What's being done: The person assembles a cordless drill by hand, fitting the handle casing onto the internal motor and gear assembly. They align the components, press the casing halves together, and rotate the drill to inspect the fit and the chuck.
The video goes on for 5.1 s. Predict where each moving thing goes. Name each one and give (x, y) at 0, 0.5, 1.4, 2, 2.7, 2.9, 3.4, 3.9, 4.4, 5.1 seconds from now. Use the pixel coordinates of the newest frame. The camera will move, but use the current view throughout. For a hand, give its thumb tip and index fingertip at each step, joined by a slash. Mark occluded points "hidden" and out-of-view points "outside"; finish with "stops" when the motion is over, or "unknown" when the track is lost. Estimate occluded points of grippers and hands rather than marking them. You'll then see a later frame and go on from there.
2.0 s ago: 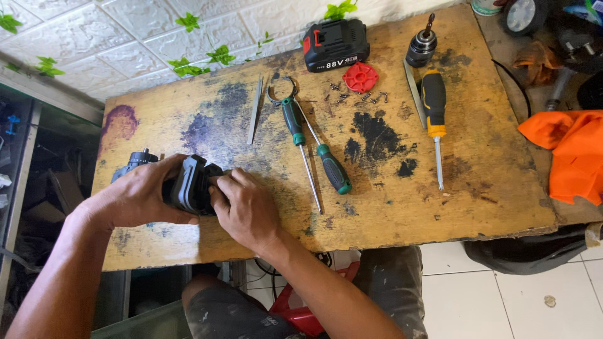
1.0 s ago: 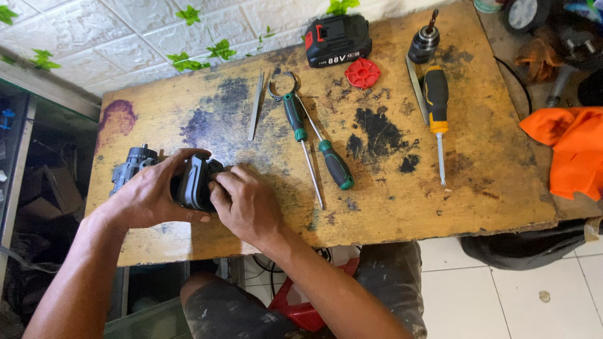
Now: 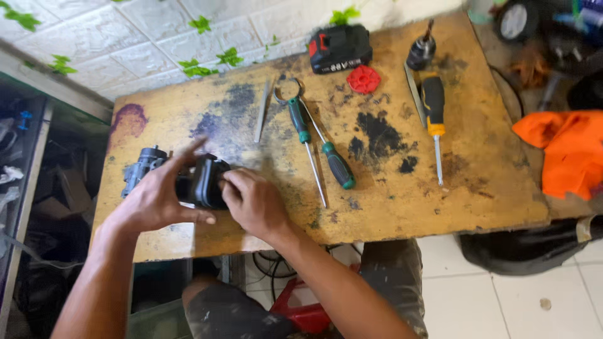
gray cordless drill body: (181, 181) (160, 198) (169, 183) (170, 182) (151, 191) (154, 191) (176, 183) (172, 201) (186, 204) (184, 204)
left hand: (218, 226)/(208, 137) (102, 204)/(114, 184) (157, 230)/(130, 201) (156, 229)/(131, 201) (144, 242)/(109, 211) (139, 227)/(120, 209) (164, 210)/(143, 199) (183, 225)/(163, 198) (187, 232)/(169, 202) (187, 234)/(169, 202)
right hand: (226, 184)/(222, 179) (190, 219)/(199, 171) (176, 199)/(168, 186) (178, 195)/(172, 184) (149, 237)/(130, 211) (153, 240)/(130, 207) (214, 188)/(182, 168) (177, 222)/(166, 198) (166, 193)/(194, 198) (161, 195)/(192, 199)

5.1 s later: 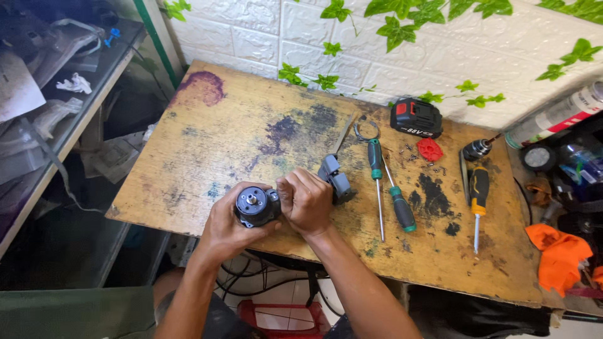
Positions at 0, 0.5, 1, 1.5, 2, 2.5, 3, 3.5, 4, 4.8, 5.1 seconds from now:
gray cordless drill body: (286, 198) (291, 199) (290, 198) (291, 198) (292, 198) (291, 200) (310, 199) (308, 198) (315, 208) (281, 201) (283, 205)
left hand: (277, 227)/(271, 189) (275, 228)/(269, 193) (274, 227)/(268, 193) (273, 229)/(268, 189) (278, 232)/(269, 192) (276, 234)/(267, 190) (309, 235)/(278, 186) (310, 230)/(277, 188) (334, 236)/(289, 189) (273, 233)/(241, 195) (270, 239)/(244, 198)
right hand: (278, 181)/(290, 195) (377, 164)/(321, 155) (372, 163)/(327, 161) (375, 175)/(325, 157) (377, 171)/(328, 161) (374, 167)/(327, 160) (393, 156)/(338, 158) (399, 170)/(353, 148) (383, 198)/(311, 181) (293, 204)/(270, 186) (284, 215)/(270, 188)

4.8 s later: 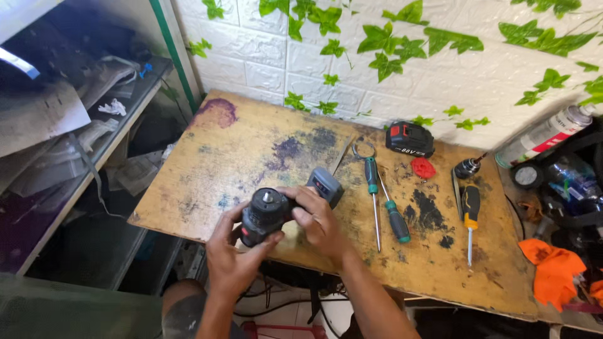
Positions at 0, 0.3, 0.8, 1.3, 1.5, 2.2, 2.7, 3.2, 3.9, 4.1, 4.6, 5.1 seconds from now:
gray cordless drill body: (285, 207) (288, 210) (283, 215) (278, 209) (285, 204) (302, 193) (310, 190) (314, 191) (300, 187) stops
left hand: (278, 236)/(251, 202) (275, 241)/(254, 204) (263, 247)/(248, 209) (263, 235)/(243, 206) (278, 221)/(253, 207) (324, 176)/(316, 162) (312, 145)/(302, 161) (314, 146)/(305, 164) (249, 132)/(288, 151) (249, 160)/(274, 152) (273, 165)/(274, 168) (272, 187)/(265, 174)
right hand: (295, 208)/(276, 194) (288, 218)/(276, 195) (276, 240)/(267, 209) (282, 237)/(271, 193) (282, 203)/(280, 187) (284, 204)/(285, 178) (325, 188)/(330, 168) (328, 187)/(331, 173) (310, 186)/(317, 161) (333, 167)/(323, 155) (343, 165)/(321, 154) (338, 165)/(317, 155)

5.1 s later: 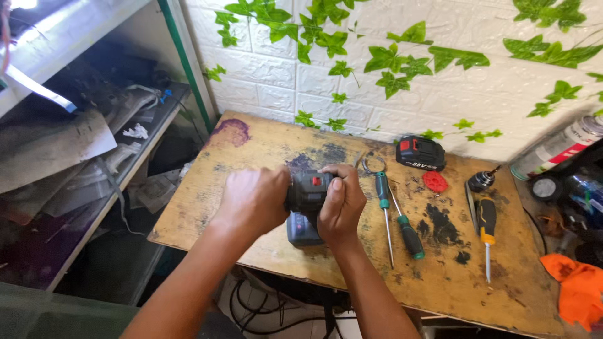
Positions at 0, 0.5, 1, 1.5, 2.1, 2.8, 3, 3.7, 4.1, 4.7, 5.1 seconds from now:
gray cordless drill body: (305, 202) (307, 202) (306, 202) (307, 201) (307, 202) (306, 200) (306, 199) (306, 199) (305, 198) (307, 187) (306, 194)
left hand: (283, 203)/(276, 190) (273, 188)/(277, 188) (291, 221)/(275, 193) (291, 218)/(279, 191) (297, 213)/(274, 198) (285, 219)/(282, 183) (288, 215)/(277, 195) (292, 215)/(275, 197) (288, 213)/(276, 188) (325, 201)/(299, 161) (314, 184)/(302, 163)
right hand: (345, 181)/(325, 172) (349, 179)/(327, 171) (347, 180)/(325, 170) (346, 182)/(323, 174) (341, 183)/(322, 174) (341, 183)/(322, 174) (340, 182)/(321, 173) (340, 183)/(322, 174) (337, 184)/(322, 174) (301, 223)/(300, 203) (352, 178)/(335, 161)

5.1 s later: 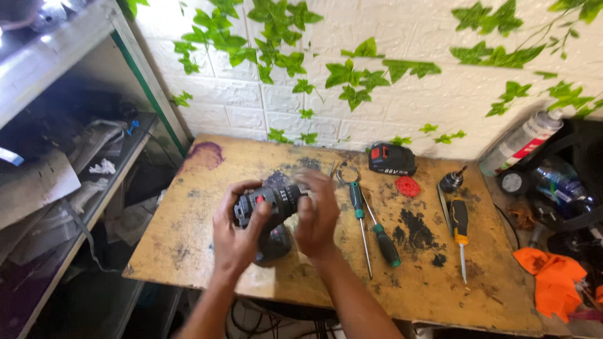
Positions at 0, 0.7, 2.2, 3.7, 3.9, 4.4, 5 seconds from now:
gray cordless drill body: (268, 217) (265, 217) (286, 251) (288, 251) (291, 250) (266, 238) (272, 213)
left hand: (274, 206)/(264, 185) (252, 194)/(256, 189) (305, 278)/(296, 231) (321, 279)/(310, 242) (321, 282)/(311, 237) (267, 266)/(270, 217) (264, 166)/(274, 187)
right hand: (308, 197)/(294, 180) (295, 173)/(275, 186) (315, 247)/(316, 238) (323, 251)/(322, 246) (321, 252)/(323, 248) (275, 260)/(277, 215) (275, 226)/(287, 193)

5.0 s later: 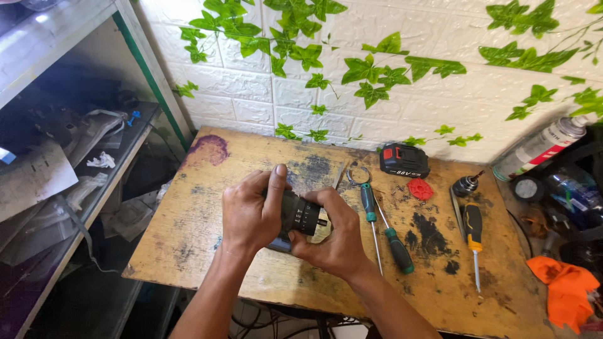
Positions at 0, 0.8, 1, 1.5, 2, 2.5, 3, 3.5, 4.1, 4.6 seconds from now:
gray cordless drill body: (287, 218) (293, 208) (294, 207) (291, 218) (291, 215) (288, 214) (293, 219) (302, 224) (298, 218) (294, 221)
left hand: (283, 168)/(290, 190) (290, 158)/(289, 182) (289, 156)/(288, 181) (294, 165)/(296, 192) (288, 166)/(302, 194) (288, 165)/(300, 194) (293, 168)/(301, 192) (292, 187)/(311, 196) (301, 169)/(291, 195) (297, 167)/(296, 194)
right hand: (290, 232)/(304, 197) (289, 223)/(306, 190) (290, 221)/(307, 189) (282, 236)/(311, 202) (279, 234)/(311, 210) (279, 234)/(306, 208) (285, 235)/(314, 212) (342, 136)/(287, 145) (308, 135)/(259, 150) (282, 230)/(305, 210)

